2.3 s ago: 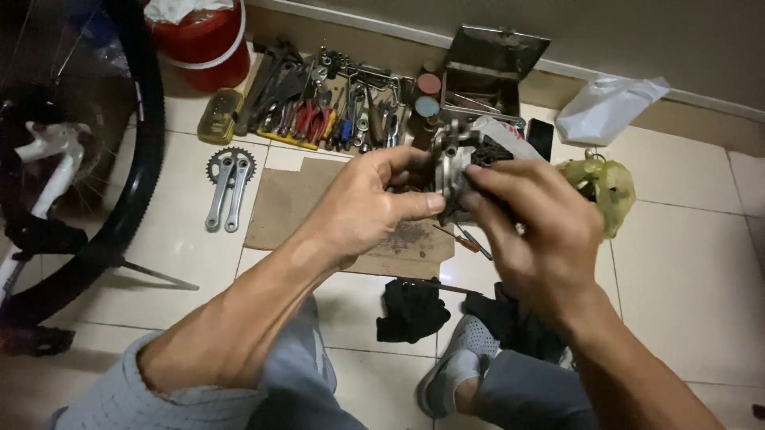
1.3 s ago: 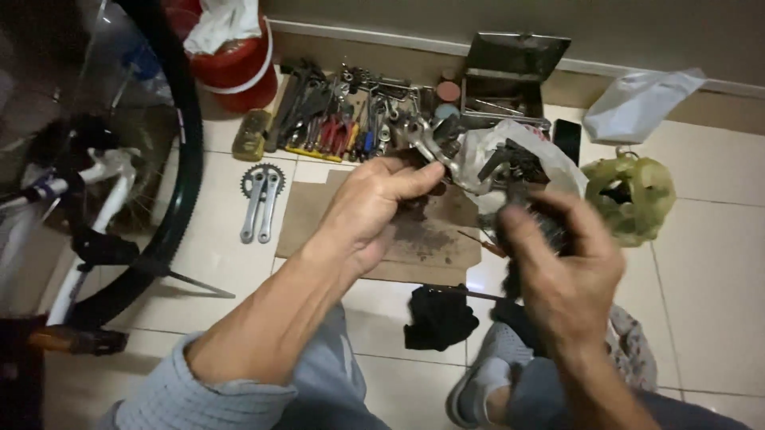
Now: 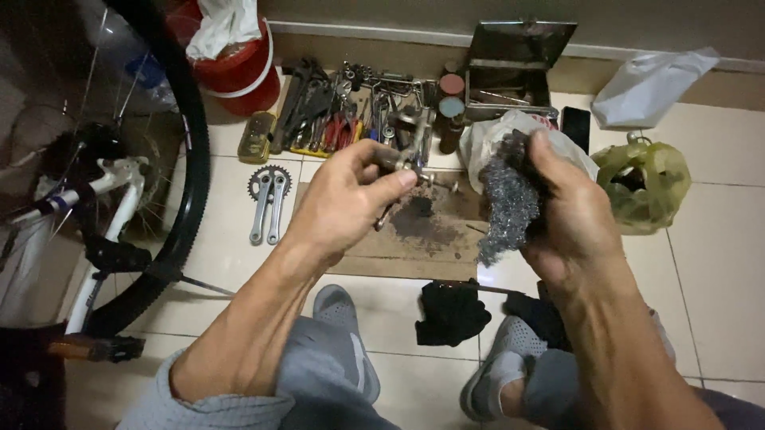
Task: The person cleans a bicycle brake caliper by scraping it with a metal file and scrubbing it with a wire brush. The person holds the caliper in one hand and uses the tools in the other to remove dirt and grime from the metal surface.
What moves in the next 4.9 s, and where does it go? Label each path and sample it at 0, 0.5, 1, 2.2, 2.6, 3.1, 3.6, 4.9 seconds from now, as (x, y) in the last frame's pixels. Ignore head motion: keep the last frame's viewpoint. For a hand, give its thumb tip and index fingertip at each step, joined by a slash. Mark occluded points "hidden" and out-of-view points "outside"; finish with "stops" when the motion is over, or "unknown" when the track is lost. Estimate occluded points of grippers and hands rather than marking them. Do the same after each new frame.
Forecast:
metal bicycle brake caliper: (410, 167) (418, 170) (414, 170) (395, 165) (388, 160) (400, 156) (406, 154) (409, 205)
dark steel wool scrubber: (510, 201) (508, 195) (508, 205) (490, 201) (462, 190) (504, 186) (490, 211) (508, 162)
left hand: (414, 178)/(406, 166) (439, 171)/(426, 155) (466, 185)/(450, 168) (436, 163)/(430, 156) (431, 152)/(373, 143) (426, 169)/(423, 170) (430, 173)/(413, 178) (430, 168)/(429, 176)
right hand: (533, 135)/(512, 129) (507, 181)/(499, 155) (485, 201)/(489, 186) (472, 185)/(476, 169) (450, 191)/(456, 180) (495, 171)/(495, 162) (486, 194)/(485, 172) (489, 148)/(495, 146)

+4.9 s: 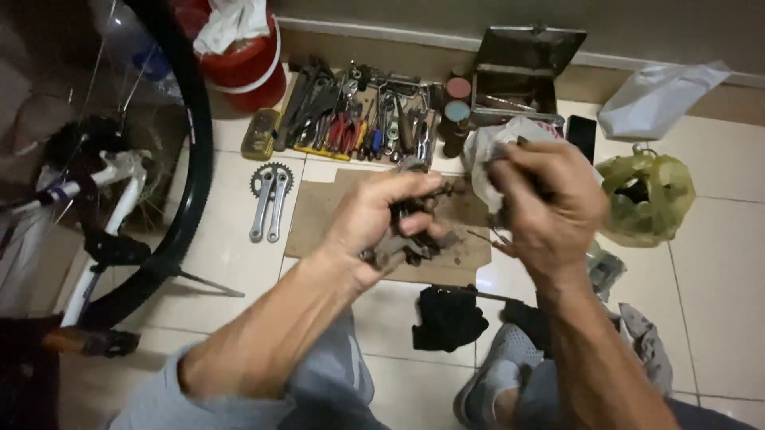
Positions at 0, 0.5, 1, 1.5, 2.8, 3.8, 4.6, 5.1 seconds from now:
metal bicycle brake caliper: (414, 215) (414, 215) (418, 186) (432, 173) (450, 182) (471, 190) (462, 223) (464, 228)
dark steel wool scrubber: (516, 177) (501, 219) (514, 239) (535, 211) (495, 213) (502, 256) (506, 239) (502, 234)
left hand: (437, 179)/(435, 187) (443, 187)/(445, 176) (451, 204)/(429, 206) (451, 205)/(450, 180) (460, 212)/(467, 169) (467, 227)/(477, 178) (466, 218)/(475, 189) (469, 219)/(479, 199)
right hand: (497, 161)/(504, 160) (521, 182)/(510, 168) (486, 222)/(489, 207) (540, 197)/(552, 172) (496, 216)/(492, 187) (502, 207)/(494, 196) (485, 227)/(481, 214) (487, 219)/(487, 232)

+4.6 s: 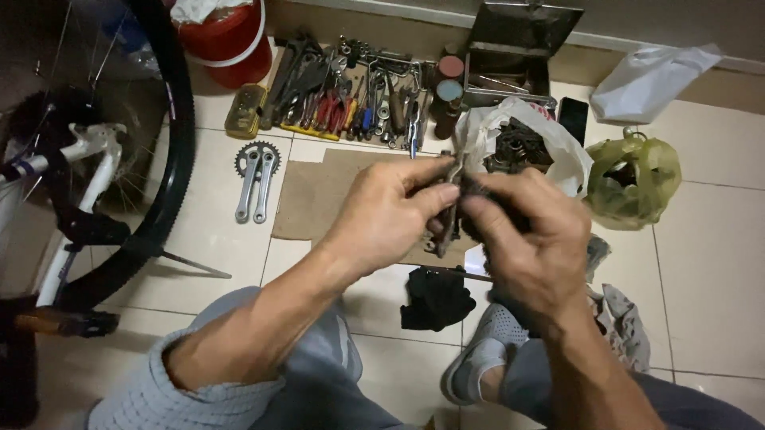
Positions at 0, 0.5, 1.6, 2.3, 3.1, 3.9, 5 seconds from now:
metal bicycle brake caliper: (452, 197) (454, 203) (443, 204) (454, 205) (450, 216) (430, 200) (479, 218)
dark steel wool scrubber: (496, 213) (492, 208) (486, 191) (485, 209) (505, 226) (522, 204) (515, 246)
left hand: (456, 192)/(465, 162) (458, 193)/(469, 173) (443, 172)/(440, 166) (455, 191)/(460, 174) (450, 182)/(468, 175) (437, 198)/(442, 173) (448, 211)/(461, 189)
right hand: (475, 200)/(471, 188) (477, 192)/(477, 207) (469, 193)/(469, 161) (483, 164)/(489, 165) (490, 195)/(502, 180) (530, 177)/(535, 172) (485, 214)/(474, 187)

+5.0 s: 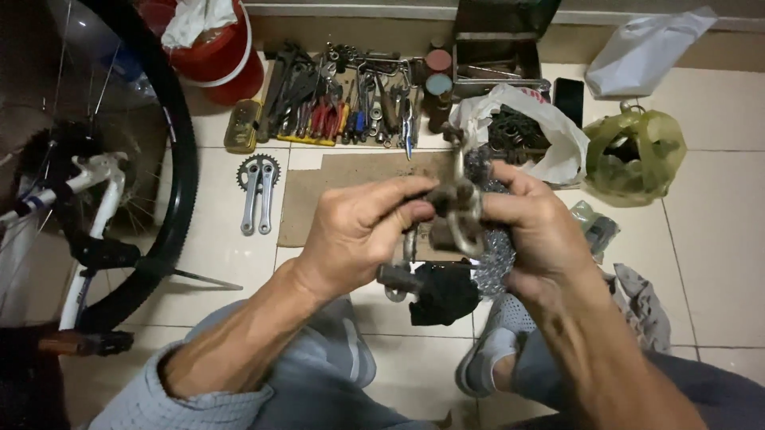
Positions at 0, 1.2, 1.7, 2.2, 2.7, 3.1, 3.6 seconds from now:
metal bicycle brake caliper: (452, 209) (424, 184) (402, 172) (426, 174) (412, 172) (402, 165) (421, 176)
dark steel wool scrubber: (493, 233) (462, 213) (453, 196) (467, 195) (475, 192) (508, 185) (455, 177)
left hand: (422, 205)/(431, 183) (415, 185)/(420, 178) (413, 170)/(414, 170) (412, 193)/(420, 185) (415, 177)/(416, 182) (407, 166)/(405, 174) (440, 213)/(442, 177)
right hand: (459, 204)/(449, 179) (440, 194)/(454, 181) (447, 207)/(436, 180) (449, 189)/(461, 190) (461, 178)/(475, 161) (508, 165)/(522, 143) (438, 191)/(441, 157)

